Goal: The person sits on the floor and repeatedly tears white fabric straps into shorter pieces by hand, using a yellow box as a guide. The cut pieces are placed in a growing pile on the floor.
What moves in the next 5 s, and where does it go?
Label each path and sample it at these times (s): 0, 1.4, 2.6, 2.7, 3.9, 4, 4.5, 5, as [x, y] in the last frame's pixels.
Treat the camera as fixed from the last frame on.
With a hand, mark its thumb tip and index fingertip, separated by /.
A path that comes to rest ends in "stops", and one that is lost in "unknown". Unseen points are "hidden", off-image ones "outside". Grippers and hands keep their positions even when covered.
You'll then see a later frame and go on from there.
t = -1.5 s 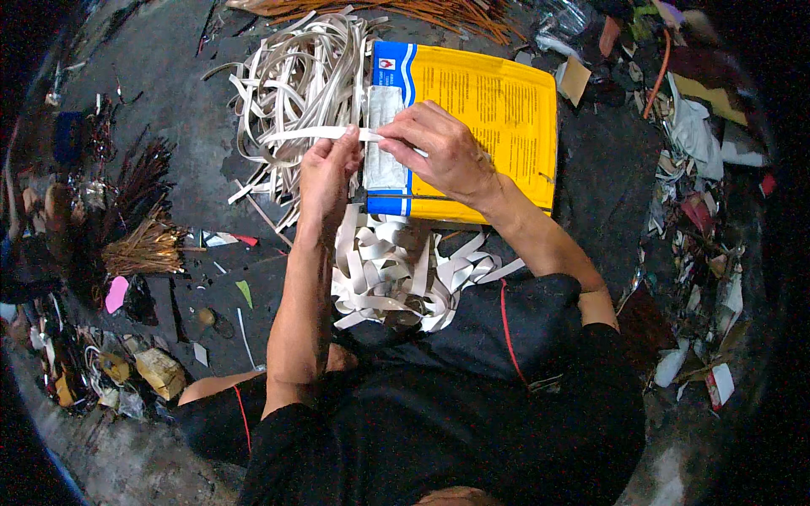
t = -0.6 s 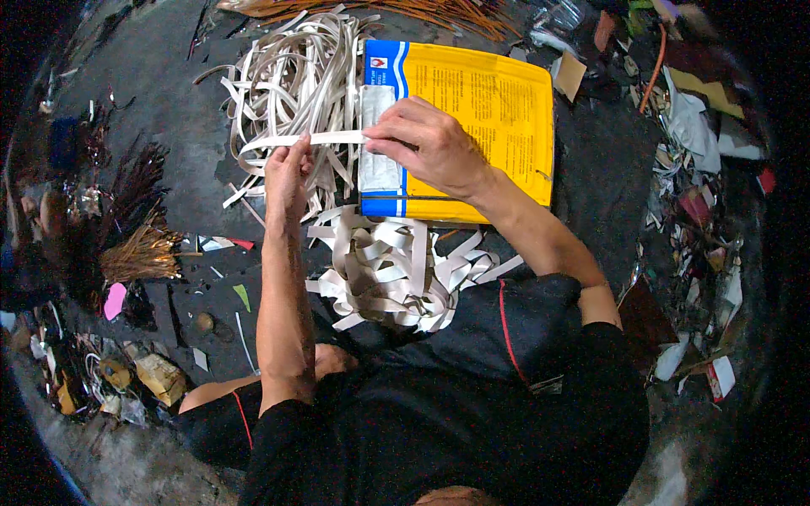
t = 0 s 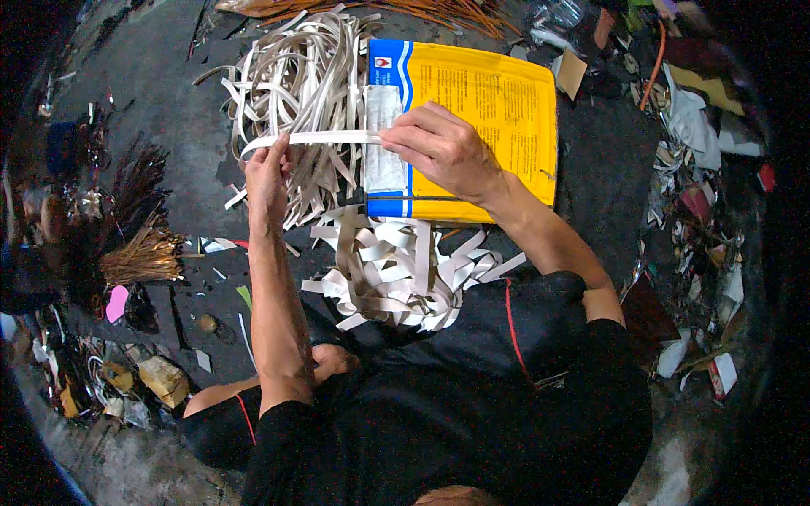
white fabric strap: hidden [418, 272] [473, 160] [472, 158] [497, 153] stops
left hand: [283, 138]/[286, 147] [452, 255]/[449, 236] [345, 163]/[340, 165] [343, 159]/[338, 160] [360, 120]/[359, 130] [354, 122]/[358, 132] [356, 125]/[360, 134] [326, 131]/[333, 139]
right hand: [390, 147]/[386, 139] [433, 292]/[420, 271] [598, 161]/[599, 163] [596, 157]/[598, 158] [386, 146]/[385, 132] [382, 146]/[383, 130] [382, 141]/[387, 132] [388, 142]/[382, 126]

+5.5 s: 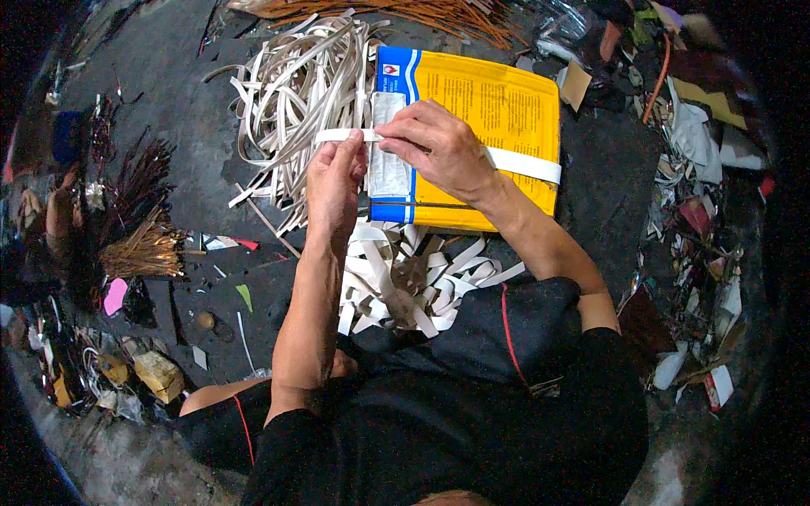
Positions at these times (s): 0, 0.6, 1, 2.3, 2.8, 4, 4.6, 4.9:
white fabric strap: [494, 158] [492, 159] [366, 136] [330, 144] [341, 142] [296, 127] [309, 99] [319, 114]
left hand: [353, 135]/[359, 143] [321, 132]/[349, 134] [338, 137]/[342, 146] [352, 139]/[359, 151] [330, 142]/[334, 151] [250, 119]/[258, 110] [348, 118]/[348, 127] [339, 123]/[342, 152]
right hand: [388, 147]/[385, 131] [387, 148]/[382, 133] [389, 150]/[386, 136] [393, 148]/[389, 135] [389, 147]/[389, 138] [408, 158]/[409, 151] [463, 153]/[468, 147] [418, 292]/[433, 279]

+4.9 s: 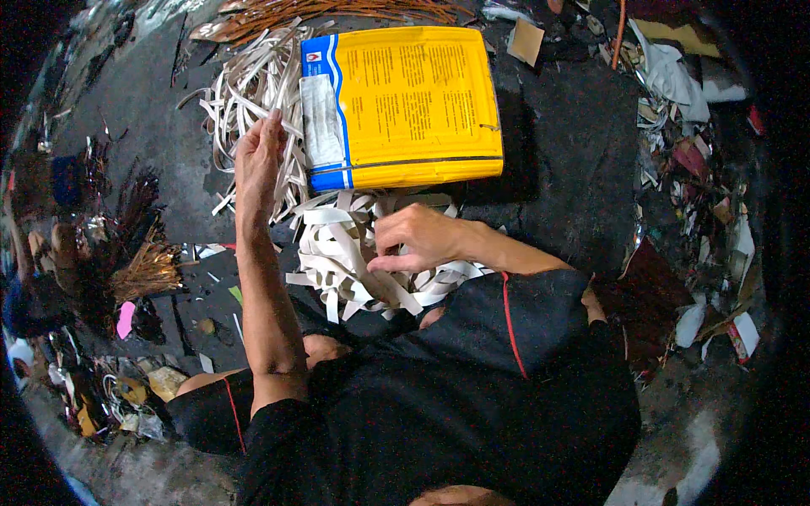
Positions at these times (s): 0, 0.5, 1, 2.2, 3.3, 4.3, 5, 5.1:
white fabric strap: [268, 114] [250, 110] stops
white fabric strap: hidden hidden [393, 203] [432, 107] [427, 115] [425, 116] [433, 121] [423, 115]
left hand: [275, 115]/[284, 139] [327, 137]/[329, 156] [362, 198]/[354, 211] [301, 125]/[299, 125] [297, 123]/[306, 126] [301, 126]/[310, 134] [269, 142]/[282, 146] [255, 144]/[281, 140]
right hand: [379, 261]/[394, 247] [365, 243]/[367, 235] [400, 190]/[398, 197] [316, 122]/[314, 111] [321, 134]/[318, 120] stops

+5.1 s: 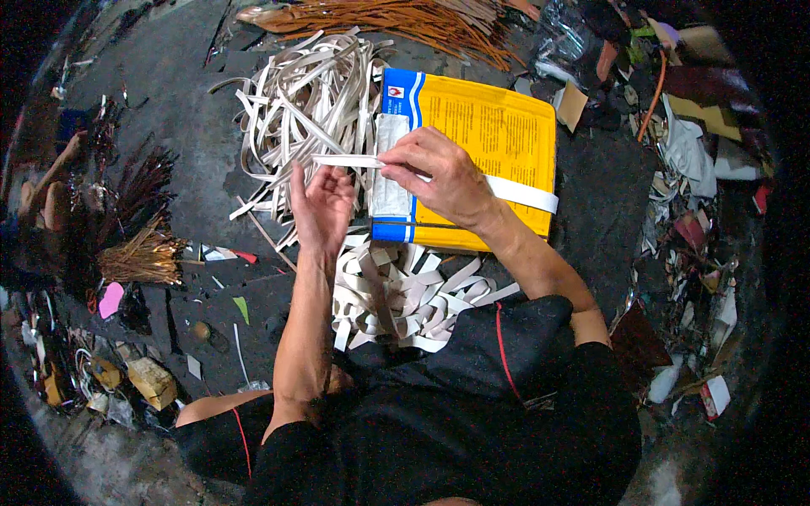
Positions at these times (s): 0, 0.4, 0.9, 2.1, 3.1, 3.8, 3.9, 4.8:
white fabric strap: [496, 186] [494, 187] [493, 188] [336, 168] [327, 164] [312, 167] [314, 166] hidden
left hand: [302, 161]/[330, 164] [359, 160]/[362, 170] [322, 163]/[327, 169] [353, 162]/[360, 175] [309, 162]/[313, 173] [288, 166]/[293, 174] [279, 161]/[288, 166] [366, 168]/[372, 164]
right hand: [390, 174]/[389, 162] [392, 174]/[389, 163] [392, 178]/[387, 164] [395, 175]/[392, 164] [394, 173]/[396, 165] [396, 174]/[396, 166] [401, 178]/[400, 169] [371, 282]/[374, 270]

